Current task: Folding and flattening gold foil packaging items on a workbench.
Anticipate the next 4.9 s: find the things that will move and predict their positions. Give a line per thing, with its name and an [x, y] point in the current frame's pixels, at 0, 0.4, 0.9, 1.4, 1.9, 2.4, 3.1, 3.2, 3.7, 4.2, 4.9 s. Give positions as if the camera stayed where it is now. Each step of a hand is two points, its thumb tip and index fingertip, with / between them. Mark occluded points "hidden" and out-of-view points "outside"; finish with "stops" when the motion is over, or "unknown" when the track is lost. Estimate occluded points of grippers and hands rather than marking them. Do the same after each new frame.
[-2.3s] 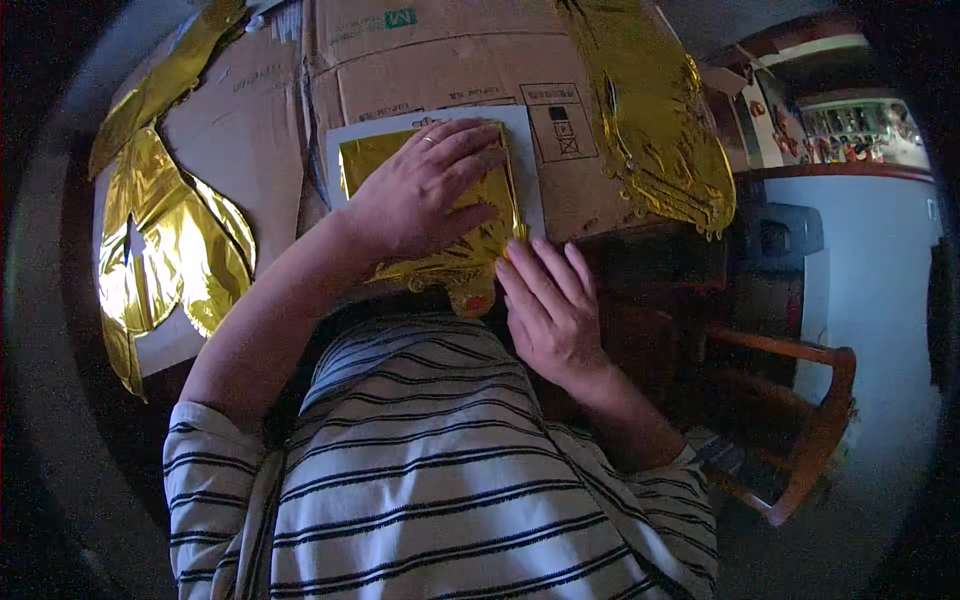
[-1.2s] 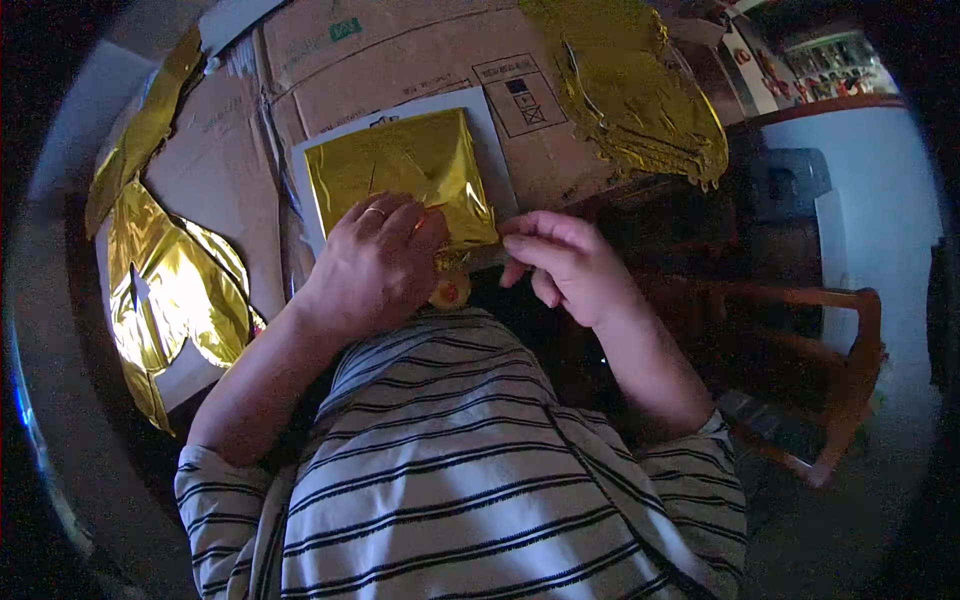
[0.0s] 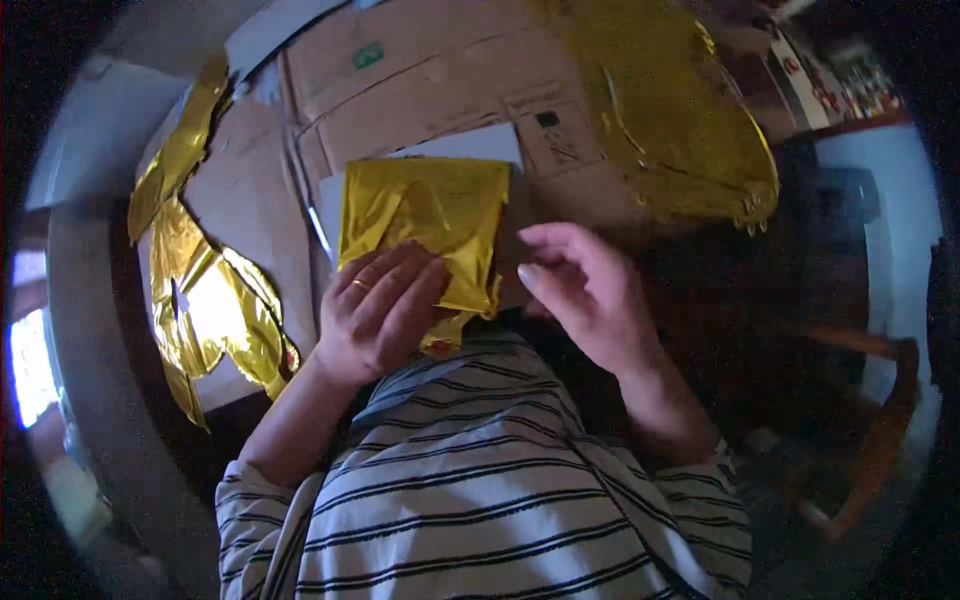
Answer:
gold foil balloon: [423, 232] [425, 237] [420, 152] [421, 176] [434, 147] [428, 143] [438, 135] [437, 136] [441, 134] [434, 201] [436, 204]
left hand: [427, 295]/[437, 265] [431, 328]/[439, 286] [322, 180]/[347, 116] [363, 144]/[371, 135] [415, 50]/[433, 5] [412, 248]/[379, 196] [421, 247]/[375, 160] [420, 248]/[372, 161] [422, 248]/[363, 154] [396, 277]/[379, 214] [420, 365]/[454, 334]
right hand: [521, 283]/[526, 236] [498, 284]/[481, 269] [516, 57]/[524, 44] [532, 104]/[532, 98] [461, 292]/[455, 296] [550, 167]/[560, 152] [534, 158]/[545, 133] [535, 140]/[547, 124] [508, 146]/[521, 144] [540, 317]/[532, 307] [578, 211]/[547, 197]

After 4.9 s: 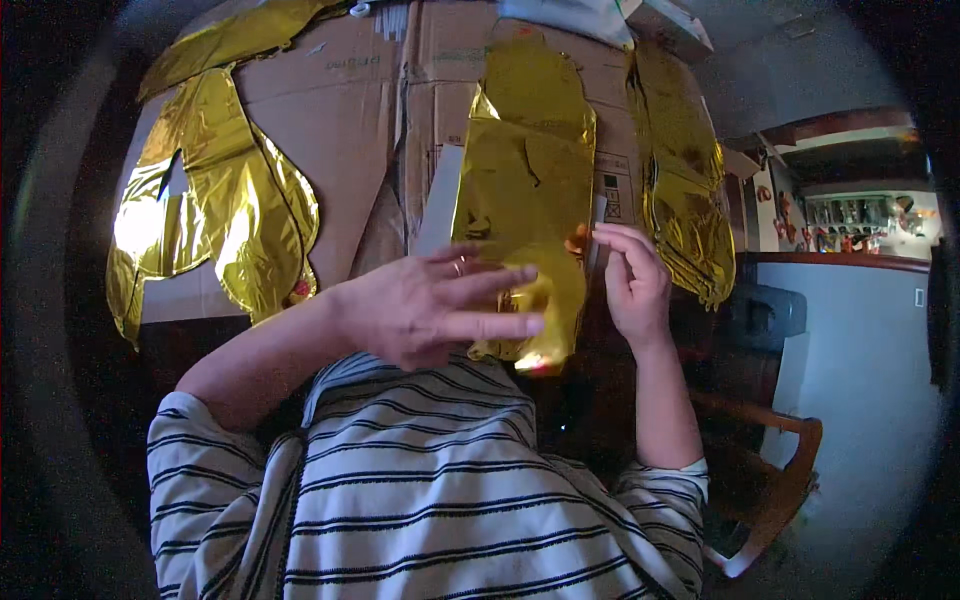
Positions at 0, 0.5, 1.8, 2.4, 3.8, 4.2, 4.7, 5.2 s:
gold foil balloon: [528, 202] [526, 205] [529, 200] [531, 195] [528, 199] [528, 196] [528, 186] [542, 189]
left hand: [452, 334]/[540, 304] [469, 239]/[492, 203] [470, 249]/[488, 182] [473, 243]/[488, 177] [471, 272]/[495, 159] [461, 264]/[492, 160] [464, 148]/[476, 94] [506, 224]/[533, 203]
right hand: [614, 251]/[599, 233] [573, 232]/[574, 206] [544, 244]/[567, 241] [561, 227]/[577, 230] [487, 331]/[478, 301] [476, 304]/[471, 263] [474, 306]/[473, 267] [467, 310]/[470, 274]

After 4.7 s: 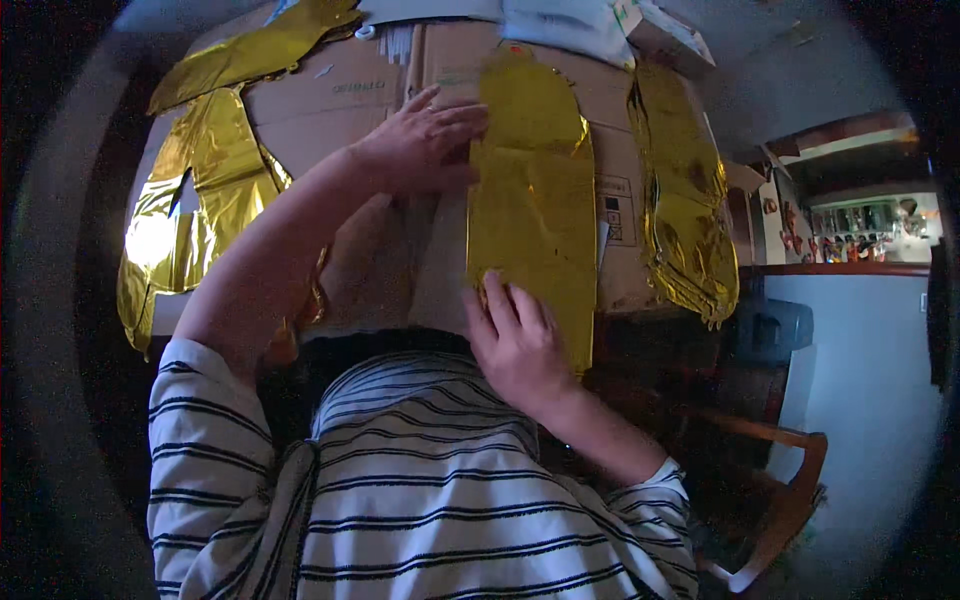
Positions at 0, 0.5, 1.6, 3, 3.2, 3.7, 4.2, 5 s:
gold foil balloon: [531, 210] [545, 213] [535, 224] [534, 225] [533, 223] [532, 222] [538, 228] [569, 211]
left hand: [469, 172]/[481, 118] [510, 248]/[536, 227] [538, 241]/[559, 194] [474, 262]/[486, 220] [482, 274]/[491, 237] [487, 277]/[495, 239] [487, 278]/[498, 239] [481, 75]/[552, 125]
right hand: [478, 329]/[477, 291] [472, 332]/[474, 297] [577, 292]/[578, 261] [614, 261]/[617, 241] [602, 244]/[605, 240] [580, 248]/[592, 254] [564, 268]/[564, 262] [567, 276]/[572, 271]

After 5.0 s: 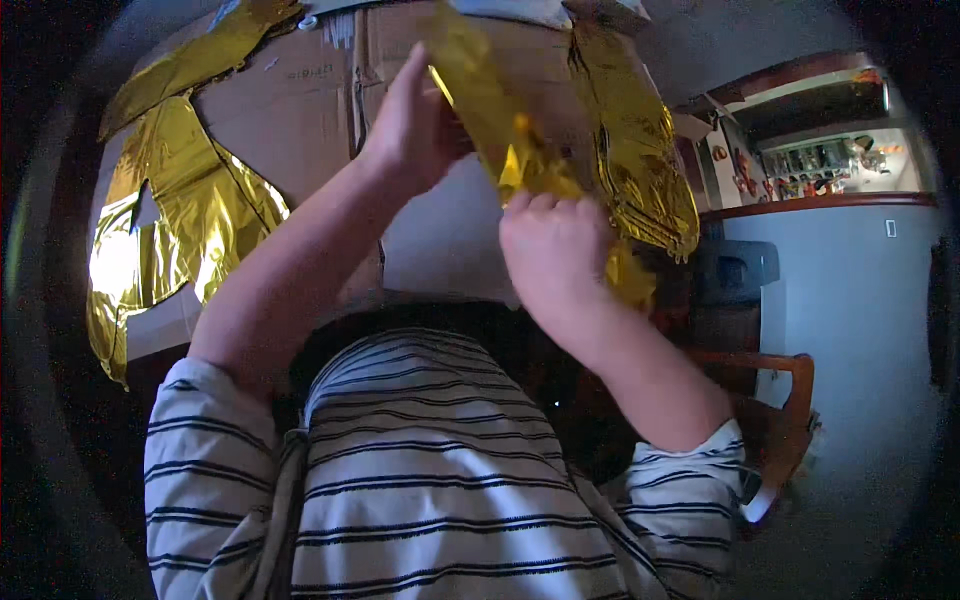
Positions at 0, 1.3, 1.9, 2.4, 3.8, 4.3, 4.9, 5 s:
gold foil balloon: [525, 157] [480, 173] stops
left hand: [427, 42]/[498, 82] [399, 197]/[394, 153] [434, 216]/[436, 136] [423, 229]/[425, 101] [449, 287]/[451, 258] [444, 287]/[445, 266] [426, 288]/[435, 281] [428, 294]/[439, 285]
right hand: [532, 219]/[535, 214] [525, 206]/[545, 193] [525, 229]/[527, 180] [527, 241]/[530, 175] [546, 264]/[543, 229] [546, 261]/[543, 231] [551, 260]/[548, 247] [551, 260]/[550, 248]

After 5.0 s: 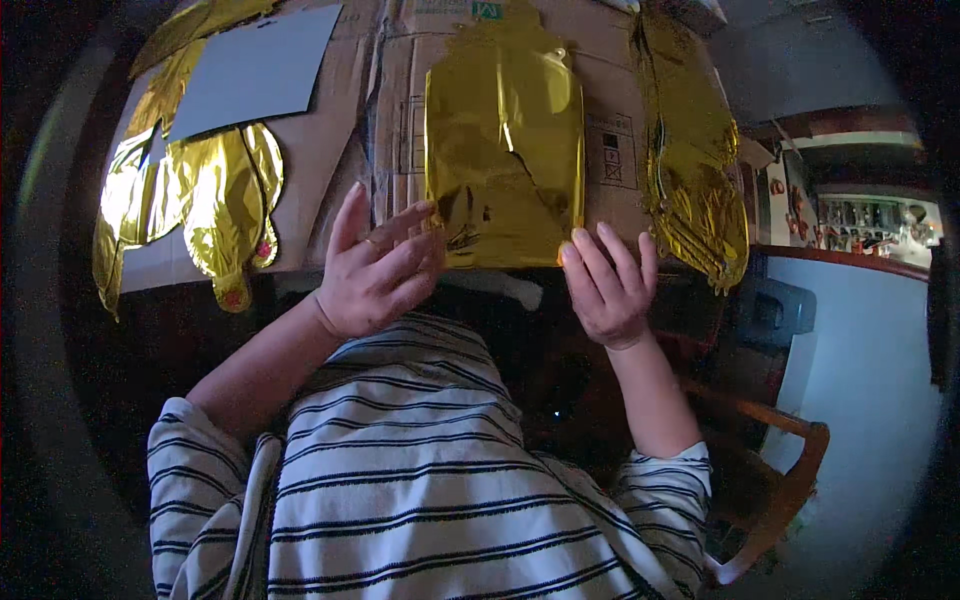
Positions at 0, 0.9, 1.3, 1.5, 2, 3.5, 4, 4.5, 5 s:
gold foil balloon: [504, 150] [556, 47] [505, 132] [506, 128] [506, 132] [511, 128] stops
left hand: [417, 275]/[429, 267] [374, 100]/[404, 53] [434, 237]/[461, 198] [472, 230]/[509, 185] [462, 231]/[507, 175] [485, 238]/[491, 150] [474, 245]/[471, 143] [493, 203]/[485, 109] [484, 221]/[481, 132]
right hand: [570, 262]/[570, 248] [657, 167]/[658, 144] [580, 245]/[571, 230] [578, 245]/[569, 229] [546, 288]/[586, 241] [519, 192]/[550, 126] [513, 199]/[551, 128] [516, 197]/[555, 127] [521, 197]/[570, 130]

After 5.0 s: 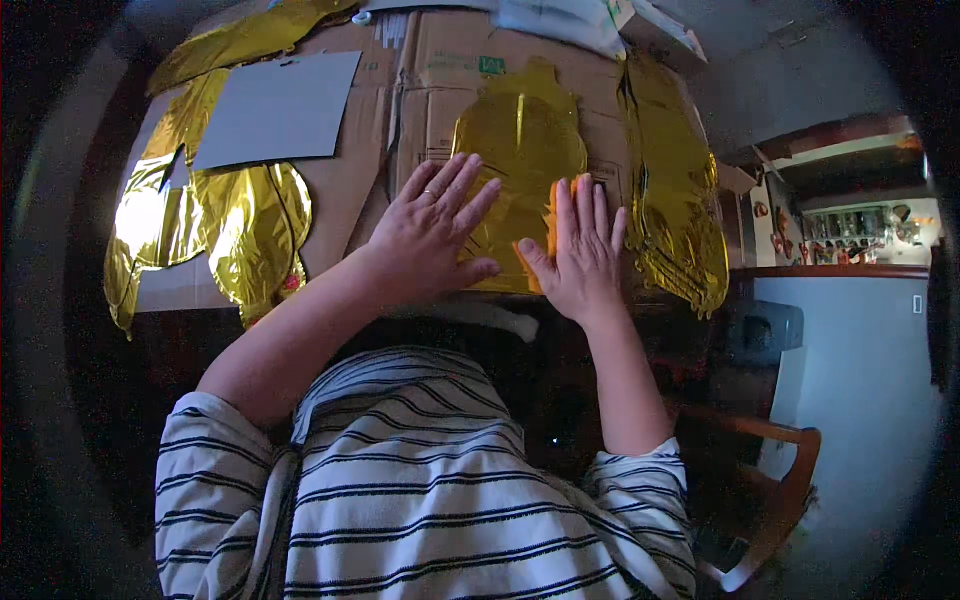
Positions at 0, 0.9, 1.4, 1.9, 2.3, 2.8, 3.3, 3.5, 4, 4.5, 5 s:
gold foil balloon: [519, 180] [513, 184] [518, 181] [518, 181] [518, 181] [518, 181] [524, 187] [529, 194] [524, 231] [522, 251] [487, 311]
white backing card with hang slot: [278, 109] [278, 109] [276, 104] [348, 324] [485, 344] [664, 353] [577, 322] [531, 287] [517, 294] [511, 322] [477, 382]
left hand: [494, 261]/[491, 181] [485, 247]/[485, 180] [310, 264]/[323, 235] [230, 324]/[271, 277] [366, 373]/[405, 311] [469, 311]/[500, 274] [478, 262]/[482, 205] [482, 268]/[490, 208] [452, 271]/[452, 227] [413, 316]/[427, 323] [436, 318]/[445, 319]
right hand: [526, 239]/[568, 178] [420, 118]/[431, 92] [297, 157]/[296, 140] [454, 397]/[446, 381] [589, 408]/[582, 342] [695, 403]/[695, 388] [628, 358]/[622, 345] [592, 313]/[582, 303] [583, 322]/[578, 320] [573, 332]/[567, 323] [573, 353]/[559, 328]

